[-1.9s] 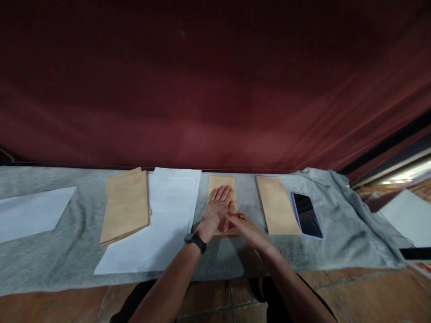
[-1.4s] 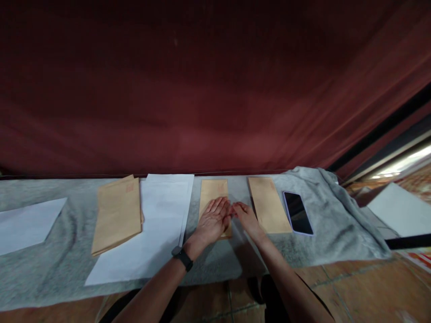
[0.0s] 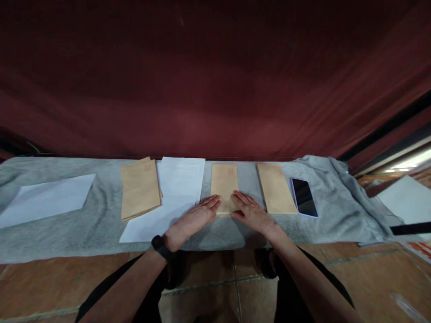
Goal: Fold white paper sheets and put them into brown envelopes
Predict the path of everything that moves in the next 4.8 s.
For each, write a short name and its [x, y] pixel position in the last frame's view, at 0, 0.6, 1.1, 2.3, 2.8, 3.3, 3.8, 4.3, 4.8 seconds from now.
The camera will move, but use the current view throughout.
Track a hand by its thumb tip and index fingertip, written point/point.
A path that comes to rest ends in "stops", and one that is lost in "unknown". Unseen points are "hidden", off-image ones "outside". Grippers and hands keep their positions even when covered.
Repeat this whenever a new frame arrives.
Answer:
brown paper envelope: [225, 188] [224, 188] [225, 189] [224, 188] [224, 189] [224, 188] [223, 196] stops
left hand: [213, 213]/[221, 203] [212, 212]/[222, 205] [228, 191]/[230, 181] [239, 210]/[240, 195] [232, 217]/[235, 203] [226, 214]/[231, 212] [230, 231]/[237, 226] [227, 226]/[231, 223] [223, 197]/[225, 184]
right hand: [234, 214]/[230, 197] [235, 208]/[229, 195] [233, 212]/[224, 200] [237, 192]/[232, 192] [235, 197]/[229, 188] [232, 194]/[229, 183] [222, 201]/[216, 191] [228, 195]/[226, 183] [227, 204]/[224, 190]

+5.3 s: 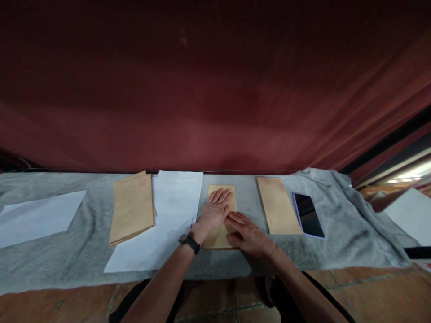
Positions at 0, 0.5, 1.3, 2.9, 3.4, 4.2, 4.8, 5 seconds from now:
brown paper envelope: [221, 215] [221, 214] [223, 212] [238, 193] [237, 202] [239, 209] stops
left hand: [227, 206]/[232, 195] [231, 209]/[235, 198] [226, 234]/[226, 214] [210, 204]/[205, 192] [235, 220]/[233, 214] [232, 228]/[229, 224] [227, 211]/[228, 214] [240, 213]/[241, 202]
right hand: [230, 238]/[223, 220] [231, 260]/[222, 232] [232, 245]/[223, 230] [238, 220]/[235, 208] [232, 227]/[224, 218] [244, 227]/[240, 212] [238, 231]/[236, 214] [235, 237]/[233, 222]

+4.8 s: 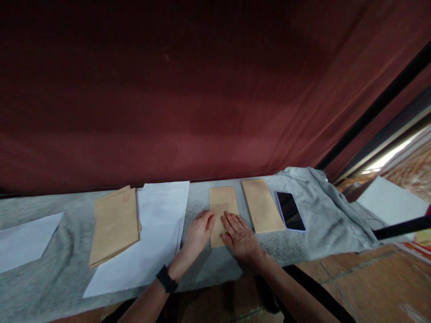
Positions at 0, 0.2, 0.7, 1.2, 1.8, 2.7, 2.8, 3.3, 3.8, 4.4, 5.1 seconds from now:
left hand: [213, 218]/[215, 220] [226, 218]/[228, 207] [237, 205]/[237, 194] [231, 237]/[235, 222] [231, 268]/[230, 246] [231, 268]/[233, 247] [231, 268]/[232, 246] [232, 270]/[233, 248] [231, 229]/[233, 217] [235, 222]/[236, 208] [226, 263]/[233, 244]
right hand: [225, 236]/[222, 219] [223, 242]/[221, 228] [223, 240]/[227, 251] [234, 227]/[233, 245] [230, 246]/[223, 236] [227, 216]/[228, 204] [227, 213]/[228, 201] [227, 222]/[230, 208] [230, 254]/[230, 235] [233, 261]/[232, 241] [234, 253]/[228, 237]

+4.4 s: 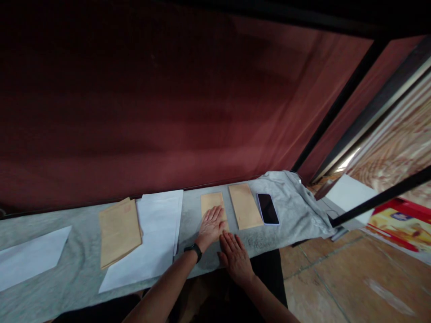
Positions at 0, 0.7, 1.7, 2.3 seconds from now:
left hand: [223, 222]/[224, 210] [216, 256]/[221, 240] [215, 254]/[219, 243] [224, 213]/[225, 201]
right hand: [220, 253]/[219, 237] [221, 247]/[217, 235] [220, 243]/[216, 228] [224, 250]/[218, 238]

